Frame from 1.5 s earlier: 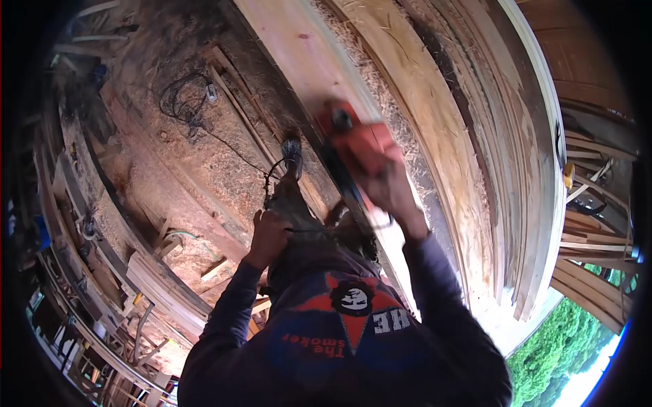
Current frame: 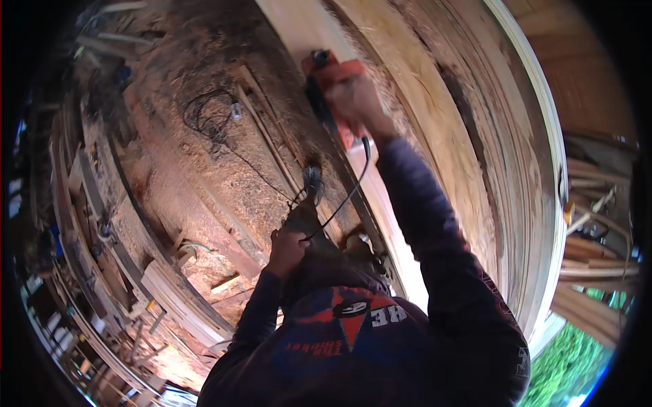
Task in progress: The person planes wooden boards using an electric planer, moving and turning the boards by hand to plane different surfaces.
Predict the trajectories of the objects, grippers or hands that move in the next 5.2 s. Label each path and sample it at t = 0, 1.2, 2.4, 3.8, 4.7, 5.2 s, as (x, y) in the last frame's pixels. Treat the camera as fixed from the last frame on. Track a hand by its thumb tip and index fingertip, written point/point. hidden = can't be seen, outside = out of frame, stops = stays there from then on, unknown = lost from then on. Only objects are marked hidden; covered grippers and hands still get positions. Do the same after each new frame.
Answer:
red electric planer: (334, 94) (398, 122) (445, 246) (453, 322) (416, 188) (442, 314)
pale pinkish wooden board: (365, 163) (354, 94) (370, 185) (375, 242) (368, 235) (368, 235)
black power cord: (341, 203) (401, 201) hidden hidden hidden hidden
left hand: (307, 242)/(305, 239) (305, 76)/(299, 76) (323, 87)/(304, 103) (392, 138)/(365, 117) (320, 99)/(315, 94) (349, 148)/(346, 133)
right hand: (336, 95)/(340, 94) (378, 128)/(382, 133) (440, 273)/(442, 259) (449, 344)/(453, 334) (396, 190)/(396, 188) (432, 334)/(436, 319)

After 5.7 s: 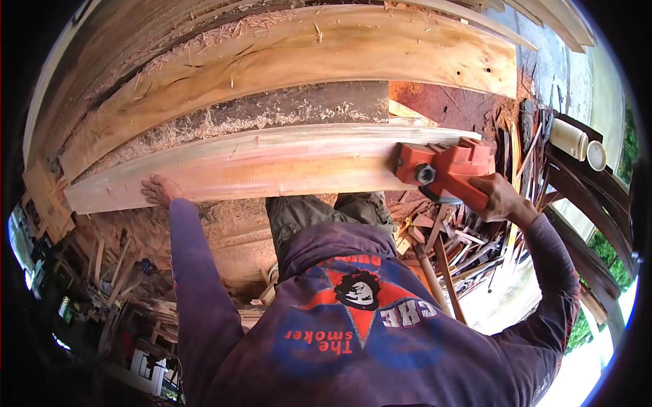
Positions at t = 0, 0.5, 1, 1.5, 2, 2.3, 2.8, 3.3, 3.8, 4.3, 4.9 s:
red electric planer: (448, 171) (319, 174) (218, 187) (468, 193) (484, 274) (485, 230) (486, 195) (408, 203) (303, 204) (160, 219) (147, 217)
pale pinkish wooden board: (280, 163) (280, 163) (280, 163) (280, 163) (271, 155) (217, 159) (165, 223) stops
black power cord: hidden hidden (353, 199) (413, 266) (441, 298) (441, 281) (439, 245) (419, 269) (355, 264) (231, 248) (204, 247)
left hand: (152, 175)/(143, 182) (152, 175)/(142, 183) (148, 204)/(151, 195) (269, 99)/(265, 85) (462, 189)/(460, 180) (414, 179)/(416, 171) (423, 268)/(442, 225) (378, 277)/(375, 272) (334, 280)/(333, 273) (244, 280)/(246, 273) (220, 283)/(216, 279)
right hand: (474, 204)/(469, 191) (348, 215)/(341, 198) (228, 222)/(216, 202) (473, 222)/(477, 209) (496, 288)/(505, 275) (496, 252)/(489, 257) (524, 233)/(514, 225) (433, 234)/(435, 221) (332, 226)/(330, 219) (168, 233)/(172, 217) (150, 221)/(145, 219)

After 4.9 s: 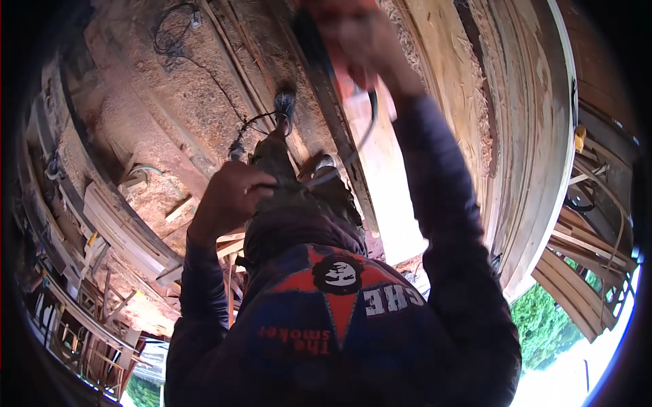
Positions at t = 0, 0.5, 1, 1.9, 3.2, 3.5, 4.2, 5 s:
red electric planer: (334, 36) (407, 264) (399, 210) outside (358, 18) outside (418, 258) outside
black power cord: (344, 163) (396, 304) (381, 275) (285, 82) (347, 149) (327, 95) (397, 288) (350, 110)
left hand: (269, 194)/(269, 183) (358, 285)/(362, 280) (333, 263)/(337, 258) (211, 134)/(207, 112) (277, 186)/(282, 179) (253, 150)/(256, 138) (369, 268)/(374, 267) (271, 118)/(277, 113)
right hand: (329, 40)/(324, 26) (404, 286)/(407, 282) (394, 239)/(402, 235) outside (358, 12)/outside outside (412, 280)/(418, 279) outside

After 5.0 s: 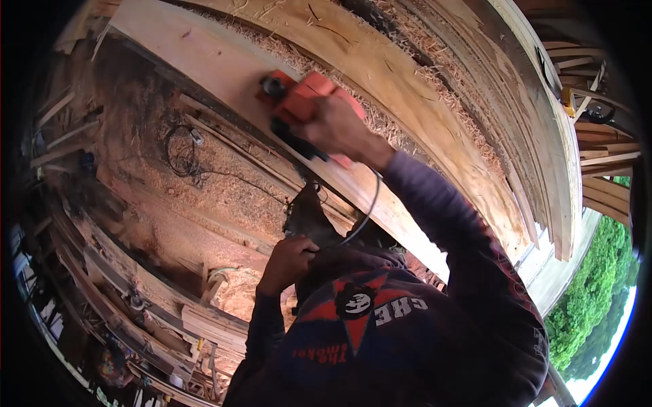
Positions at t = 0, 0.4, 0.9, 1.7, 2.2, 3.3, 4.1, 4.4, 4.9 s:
red electric planer: (308, 112) (275, 67) (474, 261) (438, 201) (311, 77) (471, 271) (385, 180) (291, 108) (439, 241)
black power cord: (362, 222) (300, 228) (464, 292) (438, 279) (370, 244) (463, 307) (391, 265) (345, 171) (426, 294)
left hand: (312, 256)/(315, 250) (288, 252)/(285, 246) (439, 297)/(442, 295) (404, 281)/(412, 280) (346, 266)/(351, 260) (436, 310)/(441, 307) (360, 272)/(365, 267) (318, 260)/(323, 256) (406, 298)/(407, 295)
right hand: (292, 128)/(300, 116) (239, 74)/(243, 73) (478, 283)/(478, 272) (440, 226)/(443, 220) (288, 94)/(291, 96) (471, 294)/(474, 285) (383, 217)/(385, 199) (251, 110)/(255, 113) (434, 271)/(433, 252)

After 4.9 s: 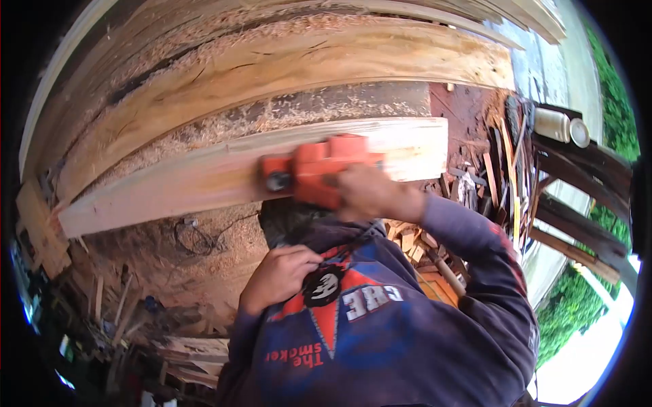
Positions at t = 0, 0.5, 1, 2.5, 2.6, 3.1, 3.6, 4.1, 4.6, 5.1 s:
red electric planer: (321, 171) (403, 170) (204, 212) (180, 213) (153, 215) (83, 233) (71, 229) (115, 219) (102, 215) (70, 229)
black power cord: (351, 242) (414, 225) (278, 254) (201, 264) (185, 259) (108, 250) (86, 258) (136, 252) (136, 242) (106, 232)
left hand: (315, 267)/(318, 261) (380, 250)/(389, 241) (266, 280)/(271, 271) (204, 288)/(204, 277) (193, 287)/(193, 276) (124, 284)/(124, 277) (105, 283)/(102, 279) (146, 274)/(146, 267) (145, 269)/(146, 263) (120, 268)/(120, 262)
right hand: (346, 207)/(330, 187) (428, 194)/(430, 182) (221, 234)/(218, 218) (190, 233)/(196, 213) (164, 234)/(167, 215) (84, 241)/(86, 230) (62, 238)/(64, 240) (119, 234)/(120, 222) (106, 230)/(107, 217) (71, 235)/(73, 226)

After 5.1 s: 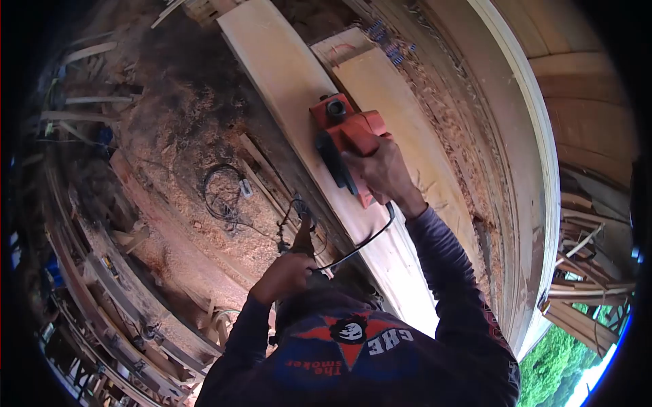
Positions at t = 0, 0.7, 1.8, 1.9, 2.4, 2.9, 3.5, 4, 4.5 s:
red electric planer: (349, 144) (254, 11) (347, 190) (315, 157) (234, 31) (267, 97) (417, 329) (411, 315) (342, 150)
black power cord: (362, 244) (273, 92) (350, 269) (336, 250) (262, 114) (285, 185) (391, 343) (386, 332) (353, 252)
left hand: (309, 275)/(313, 269) (258, 159)/(259, 150) (296, 276)/(299, 270) (286, 262)/(290, 255) (254, 188)/(255, 182) (242, 246)/(243, 238) (350, 339)/(355, 332) (346, 342)/(350, 334) (322, 304)/(323, 297)
right hand: (347, 158)/(355, 154) outside (343, 217)/(353, 211) (310, 168)/(323, 173) (215, 8)/(219, 10) (249, 82)/(251, 80) (412, 346)/(417, 337) (407, 329)/(408, 321) (328, 121)/(325, 123)

